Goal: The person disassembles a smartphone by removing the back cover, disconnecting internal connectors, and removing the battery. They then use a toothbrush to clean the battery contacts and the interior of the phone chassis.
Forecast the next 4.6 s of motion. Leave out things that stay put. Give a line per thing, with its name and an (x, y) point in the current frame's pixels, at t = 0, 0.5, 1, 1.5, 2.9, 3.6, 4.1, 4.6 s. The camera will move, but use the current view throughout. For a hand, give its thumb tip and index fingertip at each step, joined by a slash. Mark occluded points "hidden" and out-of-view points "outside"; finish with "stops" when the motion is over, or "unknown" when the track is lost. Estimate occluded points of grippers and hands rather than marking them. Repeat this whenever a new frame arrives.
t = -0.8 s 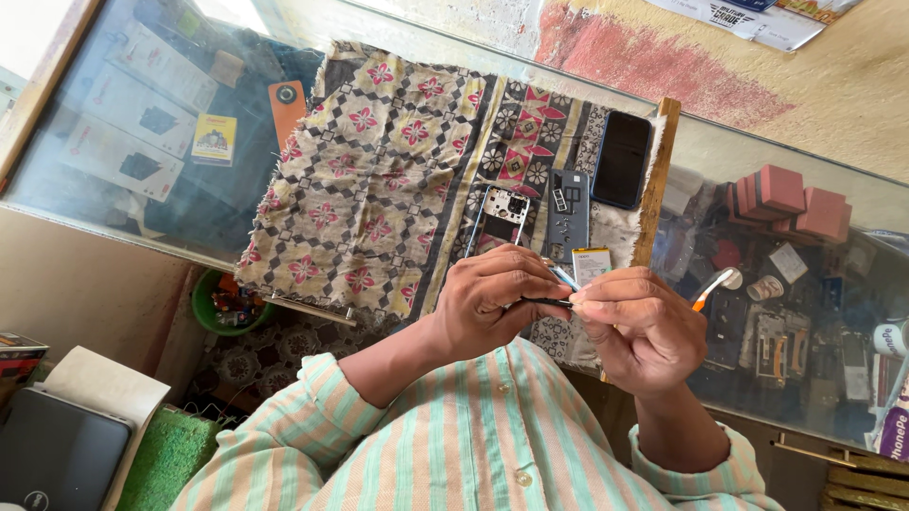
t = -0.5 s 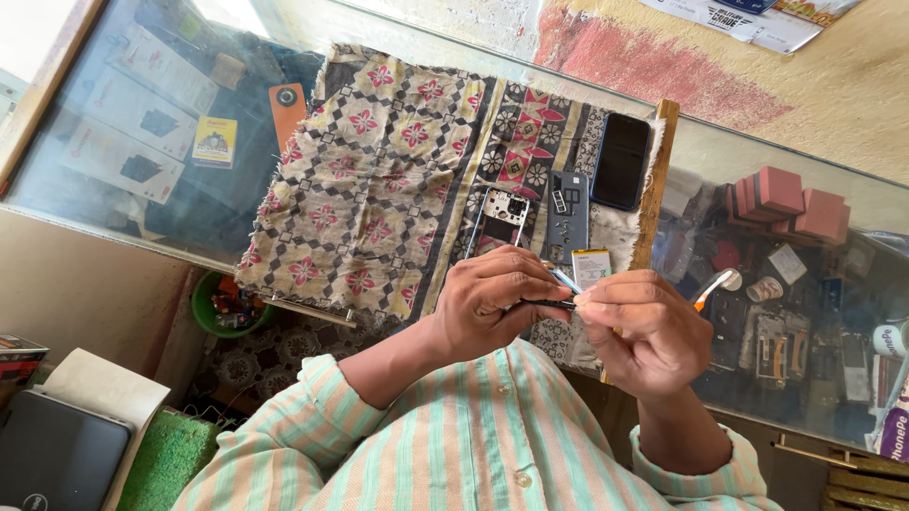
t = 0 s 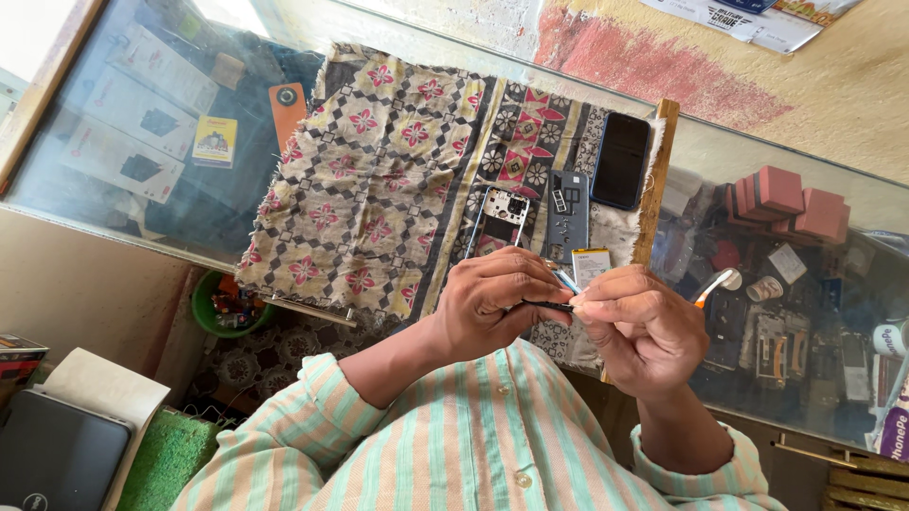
opened black smartphone chassis: (540, 298) (539, 298) (559, 287) (566, 305) (516, 265) (523, 270) (522, 272) (517, 277)
white and orange toothbrush: (697, 305) (695, 308) (704, 300) (696, 305) (633, 265) (647, 240) (654, 239) (666, 244)
left hand: (559, 317)/(559, 298) (560, 321)/(561, 297) (564, 336)/(568, 303) (572, 349)/(572, 312) (535, 273)/(529, 257) (542, 286)/(540, 266) stops
right hand: (578, 309)/(596, 309) (576, 309)/(595, 309) (611, 323)/(632, 316) (618, 343)/(643, 333) (592, 269)/(580, 251) (593, 265)/(573, 258) (596, 264)/(575, 269) (599, 268)/(577, 272)

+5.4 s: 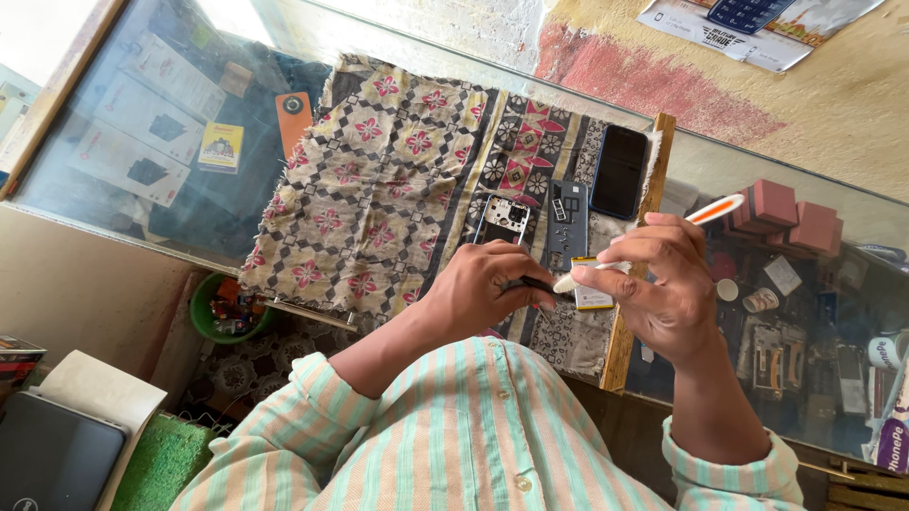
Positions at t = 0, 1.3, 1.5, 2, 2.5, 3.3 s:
opened black smartphone chassis: (523, 285) (523, 315) stops
left hand: (550, 303)/(548, 284) (549, 321)/(564, 271) stops
right hand: (601, 271)/(577, 273) (588, 277)/(578, 277) (589, 277)/(578, 280) (583, 292)/(579, 290) stops

